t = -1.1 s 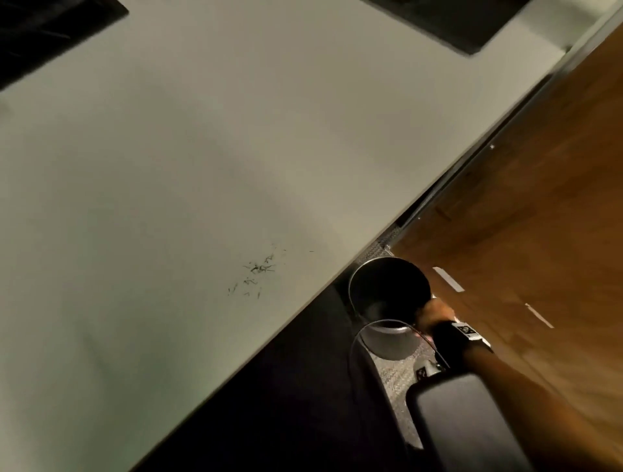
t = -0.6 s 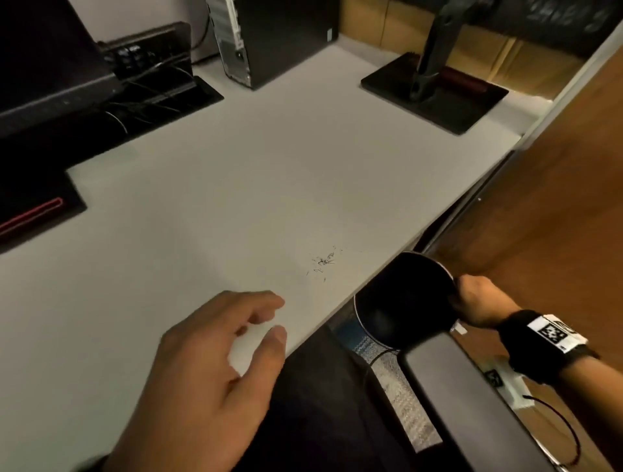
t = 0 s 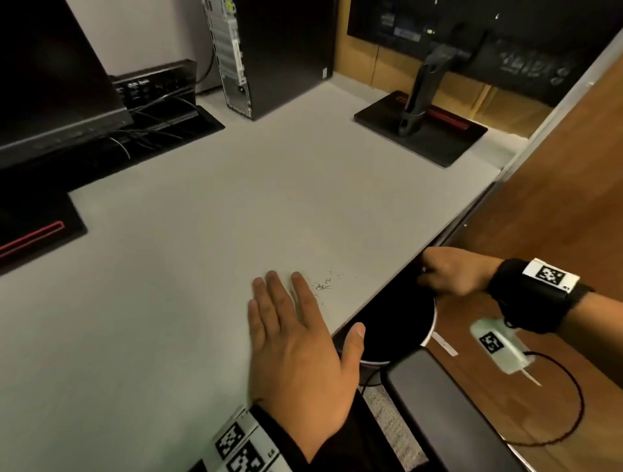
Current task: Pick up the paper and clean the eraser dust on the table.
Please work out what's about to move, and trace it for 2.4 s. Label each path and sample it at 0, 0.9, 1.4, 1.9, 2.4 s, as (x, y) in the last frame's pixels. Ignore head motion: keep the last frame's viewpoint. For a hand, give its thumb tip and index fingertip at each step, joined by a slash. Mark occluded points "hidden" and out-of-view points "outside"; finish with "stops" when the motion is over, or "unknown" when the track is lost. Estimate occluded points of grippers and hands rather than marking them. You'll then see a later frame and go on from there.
round waste bin with black interior: (394, 316) (413, 334) (428, 316) (419, 312) (420, 308)
left hand: (358, 322)/(292, 271) (389, 297)/(318, 251) (448, 320)/(402, 262) (440, 317)/(390, 258) (442, 313)/(408, 257)
right hand: (420, 282)/(437, 284) (425, 289)/(422, 294) stops

